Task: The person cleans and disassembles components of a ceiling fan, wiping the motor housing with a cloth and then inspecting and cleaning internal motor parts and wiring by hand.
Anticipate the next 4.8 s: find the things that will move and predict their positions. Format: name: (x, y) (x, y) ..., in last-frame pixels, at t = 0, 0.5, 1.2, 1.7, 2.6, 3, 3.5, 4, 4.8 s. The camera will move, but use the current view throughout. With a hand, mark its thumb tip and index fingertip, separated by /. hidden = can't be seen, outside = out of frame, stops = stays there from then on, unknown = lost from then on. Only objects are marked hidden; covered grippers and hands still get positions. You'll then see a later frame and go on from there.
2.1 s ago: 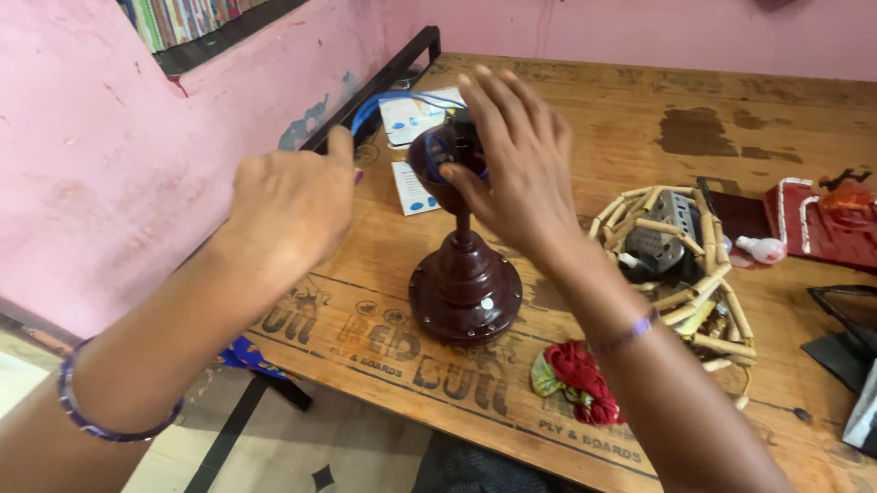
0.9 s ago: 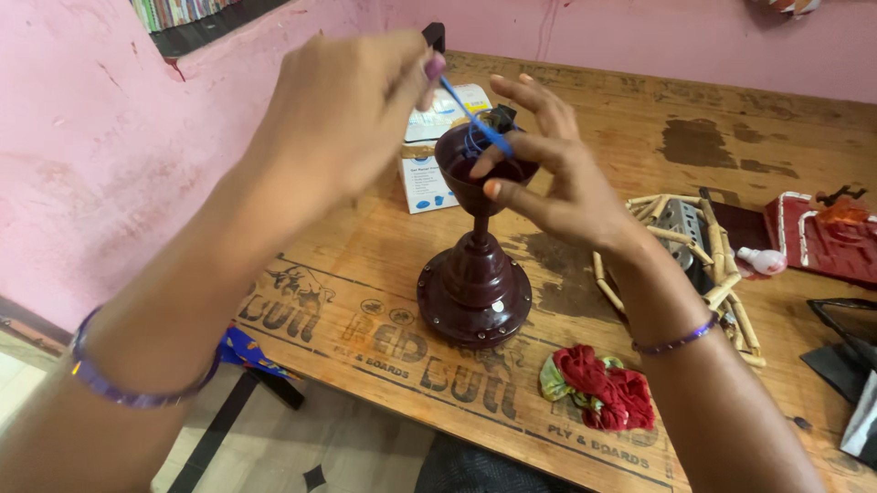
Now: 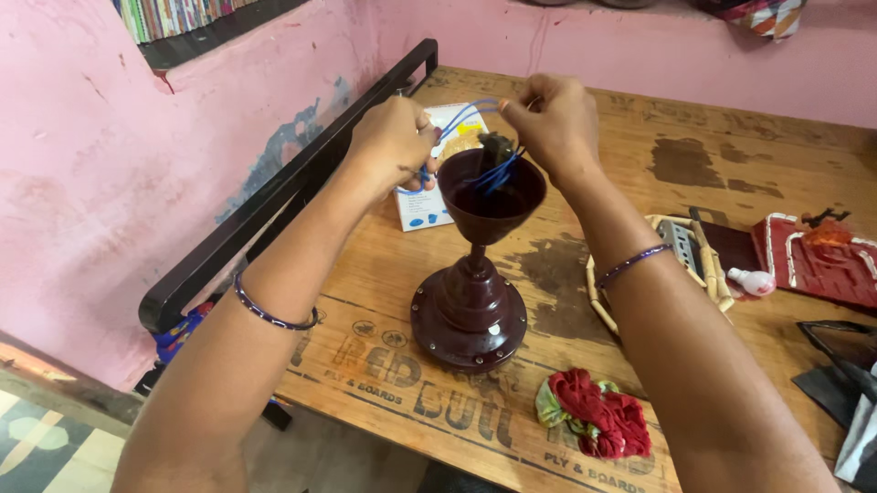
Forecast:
blue wire: (473, 144) (465, 181) (468, 192) (489, 176) (493, 192) (472, 198) (478, 201) (485, 205) hidden
left hand: (436, 129)/(434, 143) (422, 178)/(431, 178) (477, 186)/(458, 201) (473, 197)/(477, 176) (472, 218)/(468, 205) (413, 194)/(441, 189) (482, 228)/(481, 196) (485, 229)/(485, 204) (489, 262)/(486, 217)
right hand: (505, 104)/(520, 116) (506, 171)/(496, 165) (460, 210)/(474, 193) (510, 160)/(521, 151) (508, 166)/(504, 149) (501, 212)/(500, 201) (494, 192)/(491, 192) (501, 192)/(512, 179) (586, 207)/(574, 207)

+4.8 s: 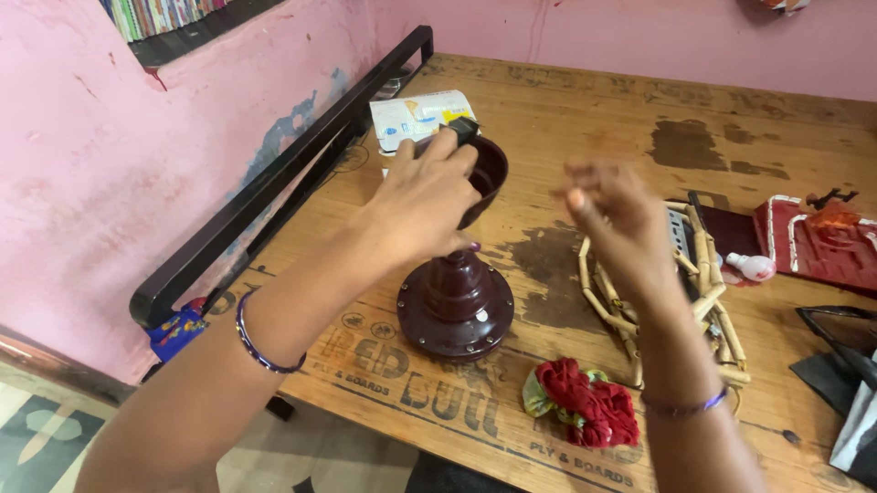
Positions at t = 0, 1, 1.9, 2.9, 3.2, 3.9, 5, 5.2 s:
blue wire: hidden (482, 165) hidden hidden hidden (461, 178) (479, 181) (481, 181)
left hand: (471, 254)/(468, 208) (474, 181)/(483, 173) (479, 178)/(508, 156) (473, 187)/(486, 182) (447, 186)/(474, 188) (454, 228)/(447, 207) (450, 216)/(443, 199) (433, 200)/(453, 193)
right hand: (568, 195)/(558, 195) (555, 334)/(562, 335) stops

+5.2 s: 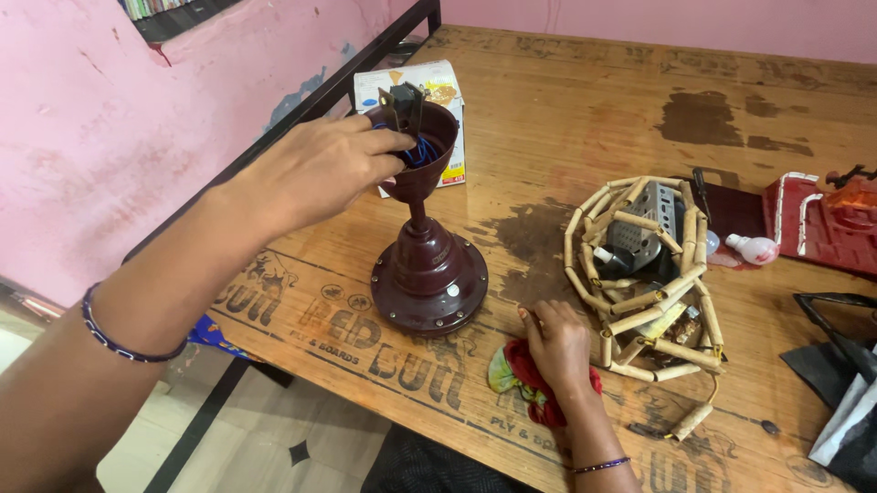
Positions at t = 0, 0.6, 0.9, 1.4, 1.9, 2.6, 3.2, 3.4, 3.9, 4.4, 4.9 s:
blue wire: (418, 149) (411, 151) (409, 148) (409, 147) (410, 148) (407, 149) (407, 147) (406, 146) (385, 144) stops
left hand: (372, 169)/(393, 162) (364, 172)/(382, 163) (371, 173)/(391, 163) (383, 175)/(373, 167) (377, 168)/(375, 141) (401, 179)/(371, 91) (404, 179)/(373, 109) (403, 167)/(368, 108) (388, 235)/(311, 202) (463, 303)/(468, 276) (475, 319)/(470, 280)

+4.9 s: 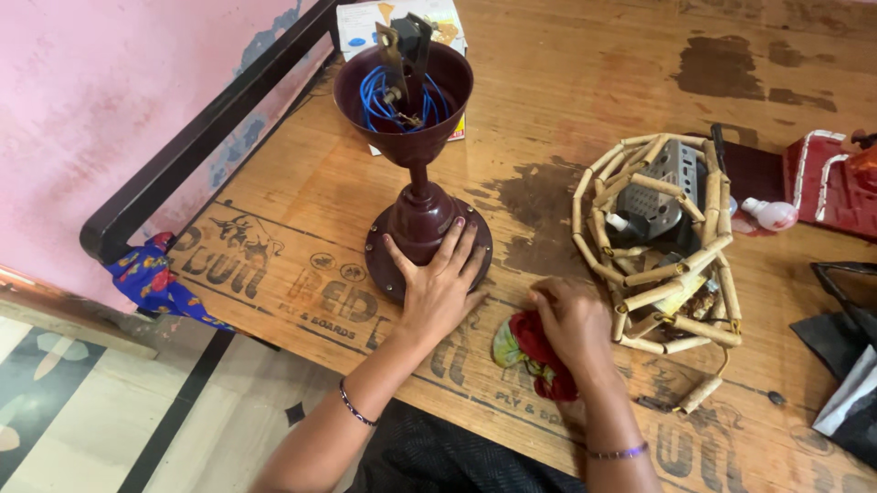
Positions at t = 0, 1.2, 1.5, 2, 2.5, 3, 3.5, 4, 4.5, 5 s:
maroon ceiling fan motor with rod and canopy: (423, 219) (400, 205) (400, 205) (400, 205) (417, 219) (416, 222) (411, 219) (309, 202) (287, 200) (292, 190)
red and green rag: (539, 352) (346, 179) (317, 183) (342, 300) (487, 309) (436, 270) (484, 273) (382, 252) (390, 225) (509, 239)
left hand: (486, 294)/(482, 253) (208, 256)/(211, 250) (198, 266)/(205, 261) (329, 209)/(315, 192) (447, 179)/(435, 176) (437, 179)/(433, 177) (432, 192)/(415, 174) (287, 149)/(301, 154) (257, 148)/(261, 147) (460, 218)/(458, 205)
right hand: (536, 291)/(537, 287) (307, 192)/(326, 163) (283, 217)/(280, 184) (348, 381)/(336, 329) (493, 355)/(490, 330) (431, 305)/(423, 281) (492, 256)/(503, 242) (385, 243)/(391, 224) (373, 269)/(374, 240) (496, 295)/(504, 257)

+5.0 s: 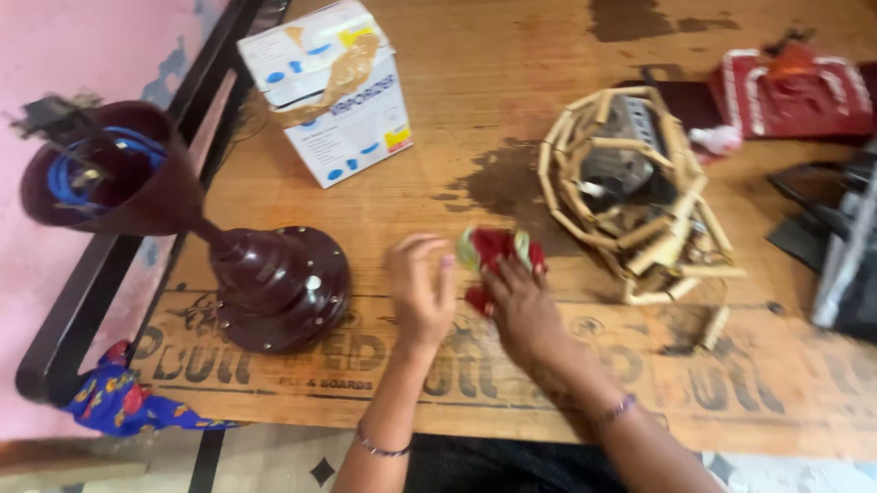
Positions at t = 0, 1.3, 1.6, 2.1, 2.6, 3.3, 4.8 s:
red and green rag: (499, 260) (757, 364) (757, 364) (757, 364) (757, 364) (734, 389) (691, 374)
string of bamboo tubes: (633, 199) (616, 209) (610, 211) (540, 239) (516, 240) (486, 242) (477, 253)
black and grey electronic box: (621, 153) (617, 156) (608, 161) (524, 167) (500, 183) stops
copper-wound stator: (662, 244) (656, 255) (655, 257) (568, 284) (545, 284) stops
left hand: (446, 254)/(441, 243) (626, 286)/(615, 256) (635, 293)/(626, 262) (548, 312)/(547, 298) (520, 321)/(509, 280) (424, 289)/(415, 279) (414, 277)/(415, 245)
right hand: (493, 311)/(490, 271) (715, 208)/(686, 208) (664, 179)/(655, 182) (562, 188)/(559, 184) (619, 249)/(624, 224) (617, 341)/(634, 321) (609, 177)/(634, 137)

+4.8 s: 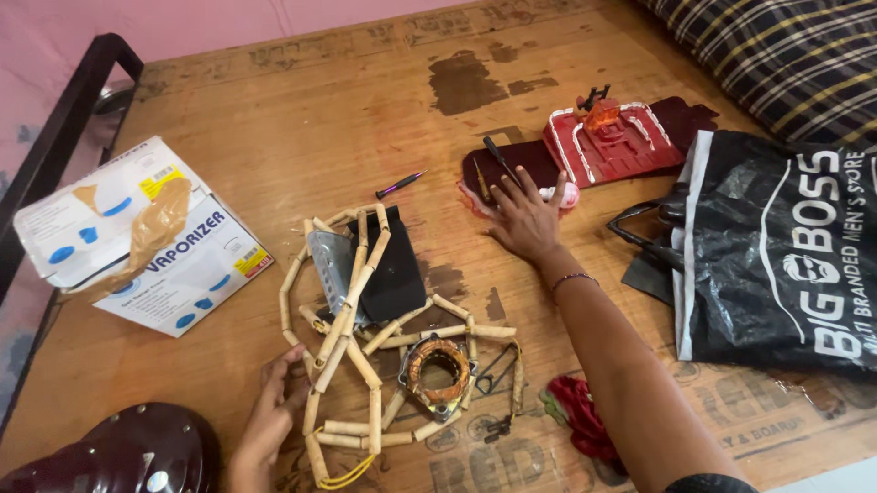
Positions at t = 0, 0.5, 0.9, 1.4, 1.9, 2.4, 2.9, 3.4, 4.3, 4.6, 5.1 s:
red and green rag: (581, 416) (581, 416) (581, 416) (581, 416) (581, 416) (581, 416) (581, 416) (579, 425) (599, 424) (593, 428) (601, 458)
white light bulb: (518, 202) (518, 202) (518, 202) (518, 202) (518, 202) (518, 202) (518, 202) (518, 202) (498, 288) (500, 281) (522, 345)
pink and white light bulb: (563, 196) (554, 208) (517, 269) (518, 258) (522, 271) stops
long maroon cloth: (523, 162) (507, 176) (477, 237) (467, 245) stops
red stepped model with orange figurine: (610, 141) (591, 151) (544, 188) (534, 187) stops
black screwdriver: (499, 156) (482, 177) (445, 243) (434, 249) stops
black Big Boss shopping bag: (781, 257) (781, 257) (781, 257) (781, 257) (875, 306) (864, 345) stops
grey sandpaper piece: (647, 277) (647, 277) (647, 277) (647, 277) (647, 277) (647, 277) (656, 265) (599, 268) stops
left hand: (308, 387)/(303, 349) (316, 387)/(307, 350) (318, 384)/(306, 349) (308, 381)/(300, 349) (311, 379)/(301, 349) (309, 376)/(300, 347) (308, 371)/(301, 343) (240, 368)/(241, 355) (479, 311)/(480, 302) (500, 322)/(493, 298) (521, 413)/(512, 381)
right hand: (484, 231)/(495, 189) (470, 231)/(484, 224) (448, 304)/(461, 289) (515, 274)/(515, 245) (713, 307)/(749, 307) (611, 315)/(644, 282) (602, 300)/(627, 269) (582, 431)/(585, 395) (553, 407)/(568, 393) (544, 432)/(570, 403) (600, 425)/(591, 405)

